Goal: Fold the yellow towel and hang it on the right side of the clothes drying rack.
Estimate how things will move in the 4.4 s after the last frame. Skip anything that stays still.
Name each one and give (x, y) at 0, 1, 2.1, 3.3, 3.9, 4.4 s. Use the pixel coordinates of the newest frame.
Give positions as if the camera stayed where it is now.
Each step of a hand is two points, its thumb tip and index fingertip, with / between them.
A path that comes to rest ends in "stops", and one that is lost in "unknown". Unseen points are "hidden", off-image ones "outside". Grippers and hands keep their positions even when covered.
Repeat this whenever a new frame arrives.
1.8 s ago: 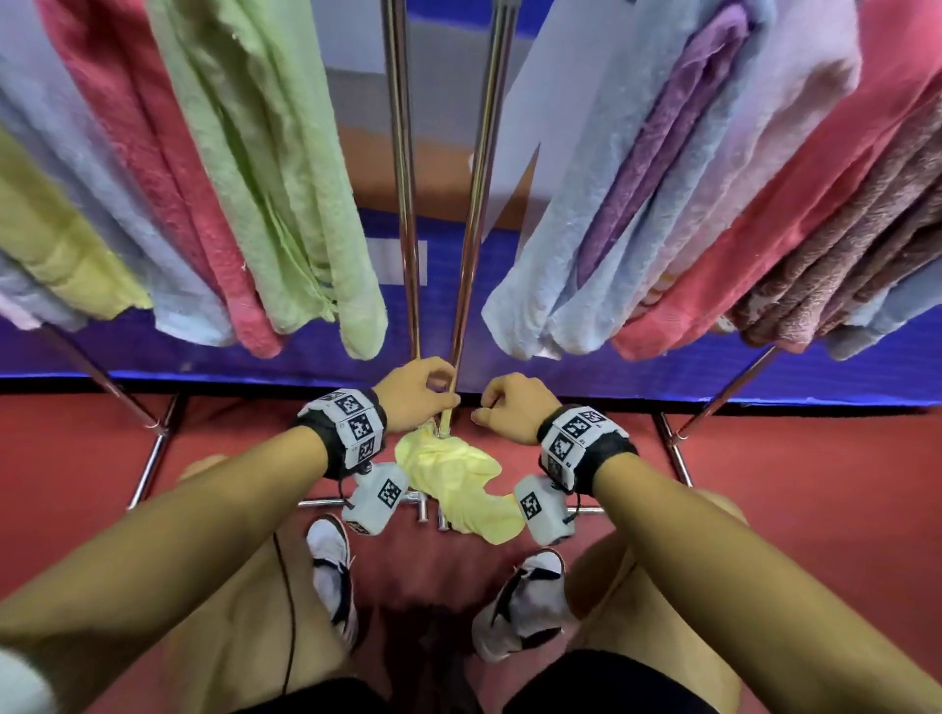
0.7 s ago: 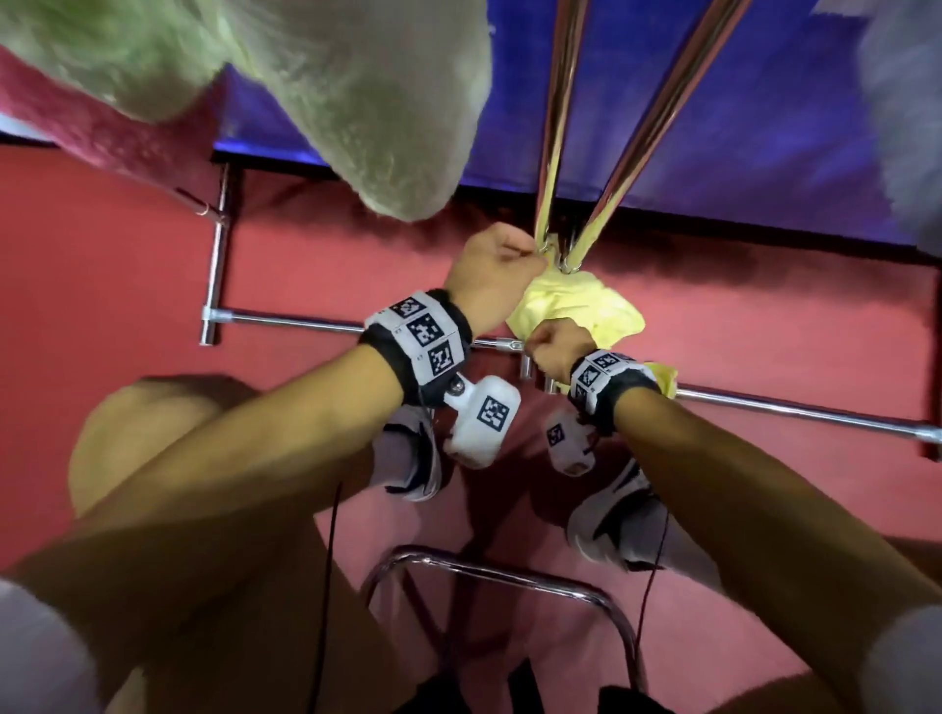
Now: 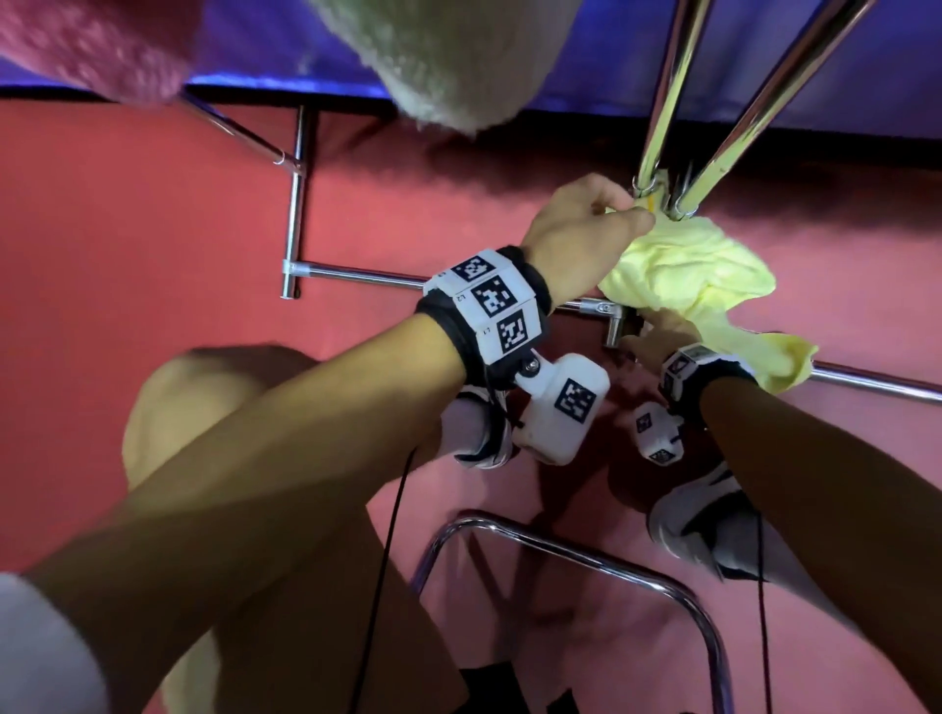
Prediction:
yellow towel: (701, 287) (690, 335) (905, 79) hidden hidden hidden
left hand: (649, 213)/(632, 213) (775, 397)/(764, 411) unknown
right hand: (621, 336)/(638, 316) (744, 304)/(776, 261) unknown

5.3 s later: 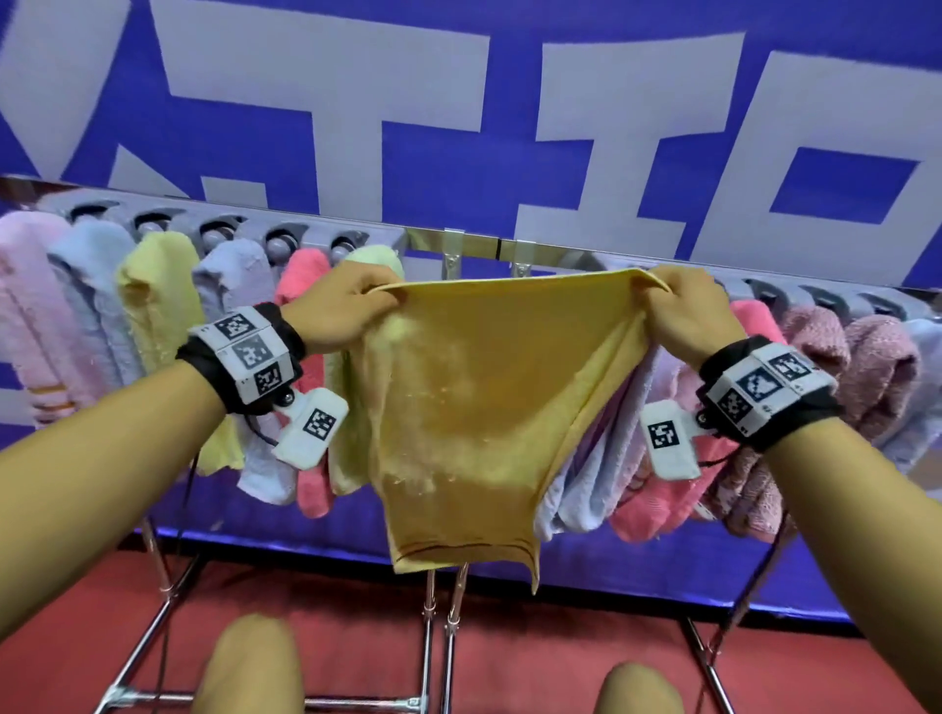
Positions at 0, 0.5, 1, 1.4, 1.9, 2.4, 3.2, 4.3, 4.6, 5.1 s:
yellow towel: (478, 412) (474, 487) (441, 481) (472, 476) (472, 507) (469, 482) (462, 473) (460, 436) (478, 444) (465, 497)
left hand: (402, 296)/(398, 317) (436, 308)/(418, 332) (457, 310)/(461, 301) (495, 321)/(488, 311) (493, 329)/(506, 319) (512, 338)/(507, 321) (432, 288)/(437, 275) (422, 284)/(425, 274) (428, 286)/(429, 276) (496, 311)/(487, 299)
right hand: (648, 290)/(653, 312) (582, 336)/(579, 311) (558, 340)/(534, 322) (496, 342)/(495, 353) (501, 339)/(506, 361) (498, 336)/(511, 360) (537, 359)/(571, 356) (554, 320)/(569, 328) (563, 318)/(579, 303) (531, 336)/(508, 328)

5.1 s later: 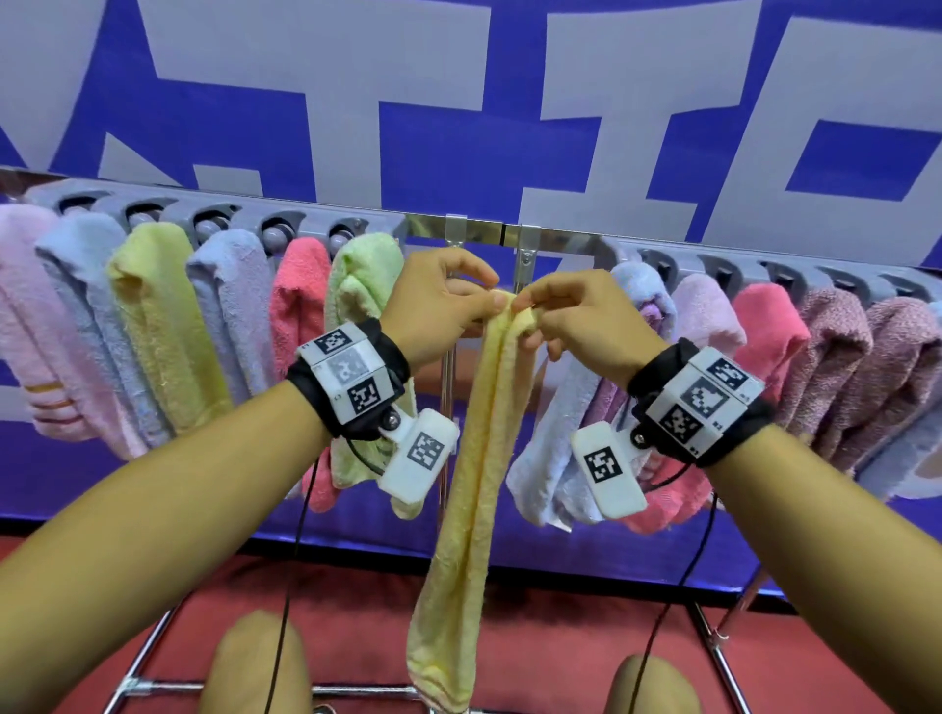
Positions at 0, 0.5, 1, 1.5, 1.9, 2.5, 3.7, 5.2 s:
yellow towel: (474, 493) (466, 495) (475, 475) (472, 461) (484, 433) (515, 426) (593, 447) (669, 397)
left hand: (502, 300)/(493, 287) (503, 303)/(514, 298) (507, 332)/(511, 307) (483, 288)/(483, 268) (505, 268)/(503, 244) (533, 417)/(529, 409) (611, 364)/(582, 365) (675, 312)/(685, 326)
right hand: (540, 326)/(515, 318) (506, 318)/(514, 320) (508, 324)/(522, 334) (532, 303)/(560, 285) (498, 281)/(501, 272) (576, 213)/(579, 224) (613, 353)/(617, 374) (733, 326)/(713, 332)

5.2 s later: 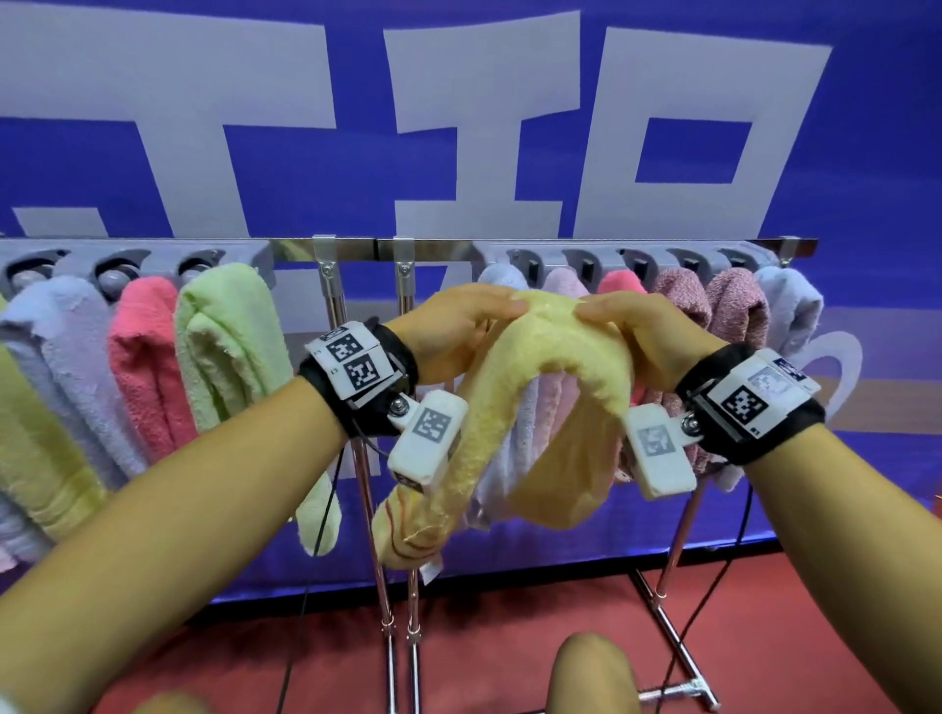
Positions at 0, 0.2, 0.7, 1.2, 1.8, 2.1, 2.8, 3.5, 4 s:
yellow towel: (533, 390) (565, 384) (586, 362) (572, 387) (568, 400) (566, 409) (556, 385) (549, 370) (565, 375)
left hand: (526, 309)/(540, 320) (554, 275)/(576, 281) (556, 243)/(584, 227) (565, 251)/(575, 231) (562, 299)/(561, 294) (556, 307)/(561, 279) (533, 387)/(571, 303) (483, 461)/(488, 453) (531, 505)/(522, 500)
right hand: (574, 316)/(560, 324) (596, 279)/(578, 285) (607, 246)/(597, 254) (590, 256)/(574, 266) (584, 280)/(571, 270) (580, 316)/(568, 290) (585, 361)/(591, 289) (586, 441)/(591, 430) (547, 503)/(565, 505)

